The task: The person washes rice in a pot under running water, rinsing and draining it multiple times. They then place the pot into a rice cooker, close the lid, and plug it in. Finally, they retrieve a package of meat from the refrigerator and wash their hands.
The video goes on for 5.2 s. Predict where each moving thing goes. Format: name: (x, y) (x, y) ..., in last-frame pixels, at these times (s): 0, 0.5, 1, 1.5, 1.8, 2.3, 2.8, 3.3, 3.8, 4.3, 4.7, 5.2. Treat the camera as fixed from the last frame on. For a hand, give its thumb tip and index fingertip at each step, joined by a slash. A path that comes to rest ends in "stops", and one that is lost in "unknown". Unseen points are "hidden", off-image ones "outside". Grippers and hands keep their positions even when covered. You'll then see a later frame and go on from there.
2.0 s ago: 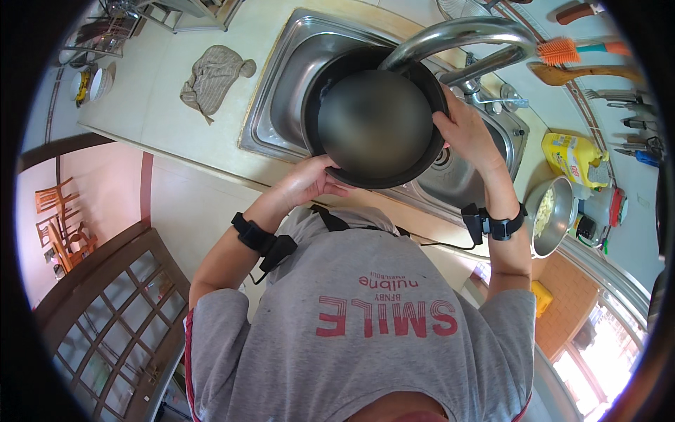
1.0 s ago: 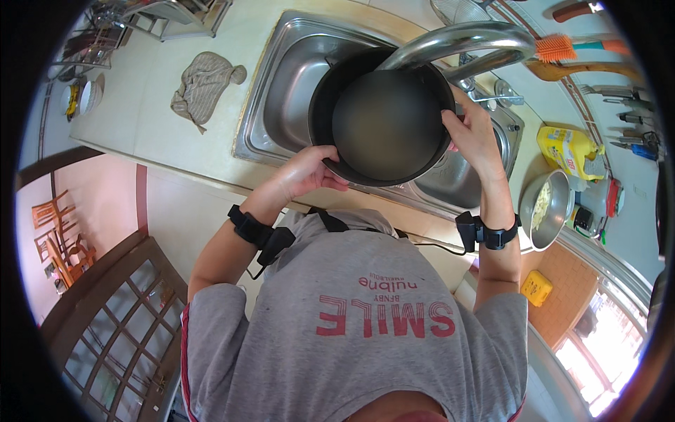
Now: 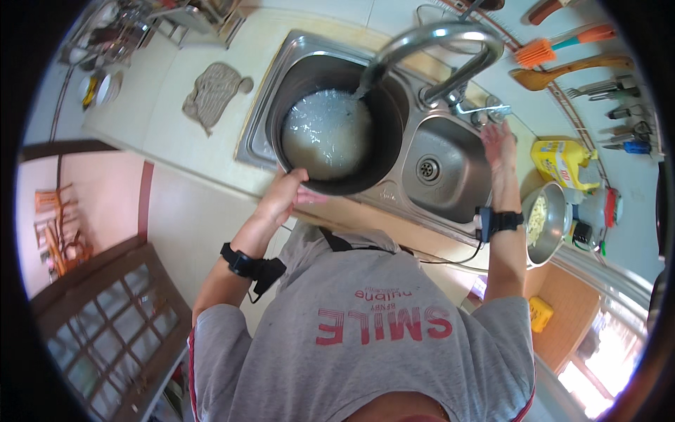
yellow rice cooker pot with dark interior: (335, 126) (371, 172) (411, 188) (405, 184) (415, 184) (427, 182) (434, 189) (423, 191) (425, 193) (429, 193) stops
left hand: (306, 171)/(316, 169) (336, 211)/(333, 194) (357, 191)/(362, 150) (350, 182)/(356, 148) (363, 178)/(369, 145) (380, 177)/(387, 143) (391, 184)/(399, 152) (375, 194)/(378, 161) (376, 194)/(381, 161) (381, 193)/(387, 160) (388, 191)/(396, 159) (388, 193)/(395, 161)
right hand: (503, 117)/(493, 115) (485, 137)/(477, 114) (391, 128)/(385, 117) (337, 187)/(328, 172) (380, 189)/(374, 186) (390, 146)/(386, 142) (375, 173)/(366, 178) (389, 134)/(375, 135) (406, 131)/(392, 131) (392, 133)/(393, 133) (395, 155)/(390, 159) (373, 169)/(356, 176)

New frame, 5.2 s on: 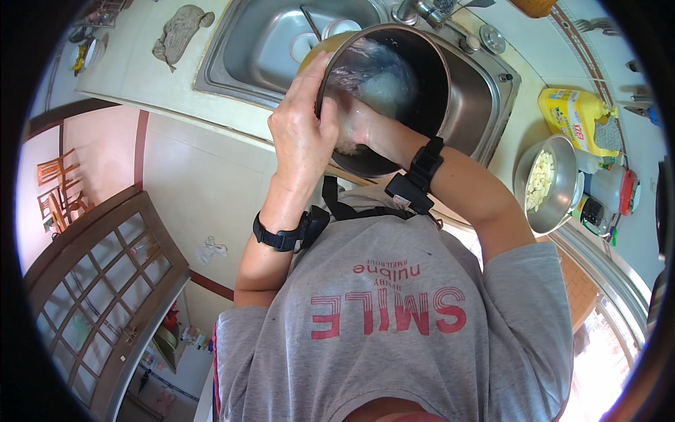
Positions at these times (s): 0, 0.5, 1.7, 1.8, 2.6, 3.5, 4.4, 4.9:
right hand: (323, 82)/(303, 91) (369, 56)/(346, 54) (371, 93)/(365, 99) (367, 96)/(360, 102) (364, 58)/(347, 56) (369, 100)/(360, 105) (363, 59)/(355, 65) (360, 125)/(352, 105)

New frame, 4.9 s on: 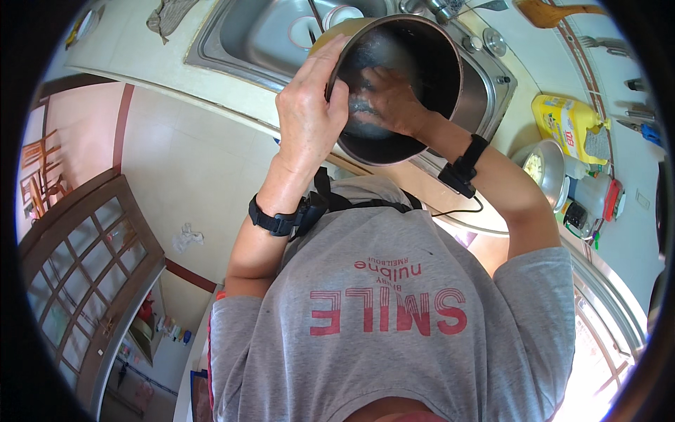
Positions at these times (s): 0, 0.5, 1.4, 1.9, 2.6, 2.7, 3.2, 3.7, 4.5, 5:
yellow rice cooker pot with dark interior: (390, 90) (392, 95) (389, 85) (378, 81) (381, 86) (384, 88) (399, 95) (390, 82) (369, 68) (345, 69)
left hand: (333, 80)/(343, 44) (338, 86)/(353, 48) (322, 81)/(328, 39) (309, 75)/(311, 38) (313, 79)/(313, 46) (316, 79)/(318, 45) (345, 84)/(360, 47) (325, 71)/(329, 35) (289, 78)/(293, 59) (260, 49)/(284, 36)
right hand: (357, 112)/(351, 90) (362, 115)/(354, 108) (396, 52)/(394, 55) (324, 115)/(321, 106) (372, 98)/(367, 84) (364, 94)/(359, 81) (352, 108)/(331, 99) (457, 75)/(458, 63) (442, 88)/(459, 105) (436, 57)/(438, 74)

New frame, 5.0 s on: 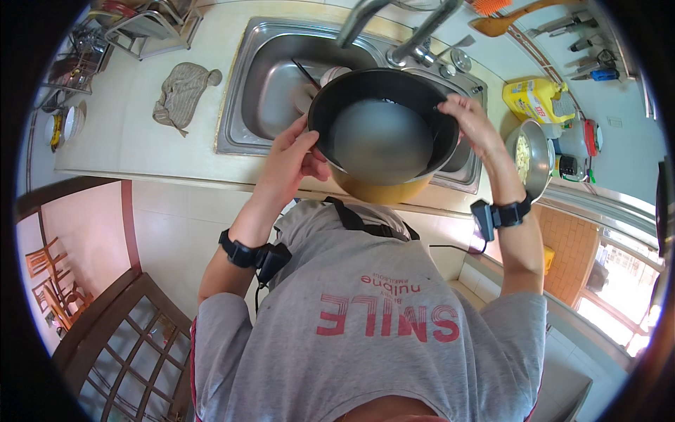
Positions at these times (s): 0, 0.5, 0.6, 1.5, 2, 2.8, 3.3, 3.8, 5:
yellow rice cooker pot with dark interior: (383, 134) (274, 131) (256, 135) (243, 164) (247, 157) (257, 148) (271, 138) (276, 135) (288, 127)
left hand: (314, 132)/(321, 115) (224, 178)/(197, 143) (211, 185)/(181, 158) (197, 198)/(171, 157) (202, 177)/(182, 138) (219, 151)/(206, 111) (227, 145)/(217, 104) (234, 137)/(226, 96) (253, 119)/(251, 82)
right hand: (439, 103)/(445, 116) (338, 116)/(343, 122) (324, 113)/(333, 117) (290, 130)/(294, 146) (293, 126)/(284, 132) (302, 131)/(294, 130) (324, 125)/(317, 123) (336, 127)/(333, 125) (335, 132)/(333, 129)

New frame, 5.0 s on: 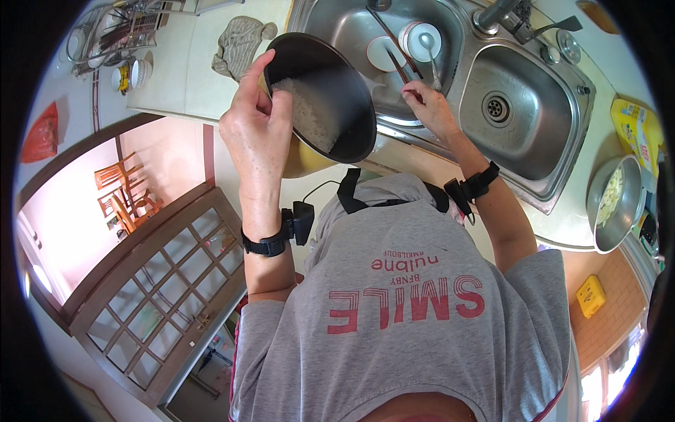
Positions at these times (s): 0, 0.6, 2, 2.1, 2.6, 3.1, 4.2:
yellow rice cooker pot with dark interior: (316, 102) (323, 100) (326, 99) (326, 99) (328, 98) (327, 100) (338, 93)
left hand: (276, 94)/(271, 55) (286, 88)/(284, 51) (305, 81)/(305, 46) (305, 81)/(306, 45) (311, 78)/(312, 43) unknown
right hand: (406, 95)/(405, 91) (400, 96)/(402, 99) (374, 120)/(373, 121) (374, 120)/(373, 121) (377, 119)/(375, 120) (380, 119)/(377, 120) (384, 118)/(382, 120)

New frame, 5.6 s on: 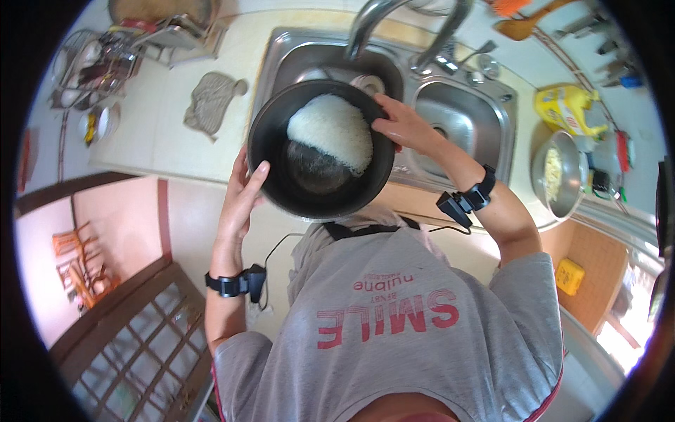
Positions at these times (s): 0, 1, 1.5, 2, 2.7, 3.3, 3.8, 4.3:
yellow rice cooker pot with dark interior: (322, 149) (366, 116) (374, 111) (375, 124) (340, 127) (328, 114) (353, 104) (329, 114)
left hand: (266, 165)/(254, 152) (333, 159)/(343, 153) (339, 150)/(350, 146) (321, 122)/(325, 115) (285, 123)/(281, 104) (291, 153)/(262, 114) (331, 150)/(348, 155) (298, 161)/(298, 153)
right hand: (373, 124)/(366, 111) (455, 62)/(449, 76) (436, 90)/(419, 97) (441, 121)/(417, 126) (404, 115)/(373, 128) (380, 97)/(357, 101) (417, 80)/(398, 86) (387, 92)/(367, 95)

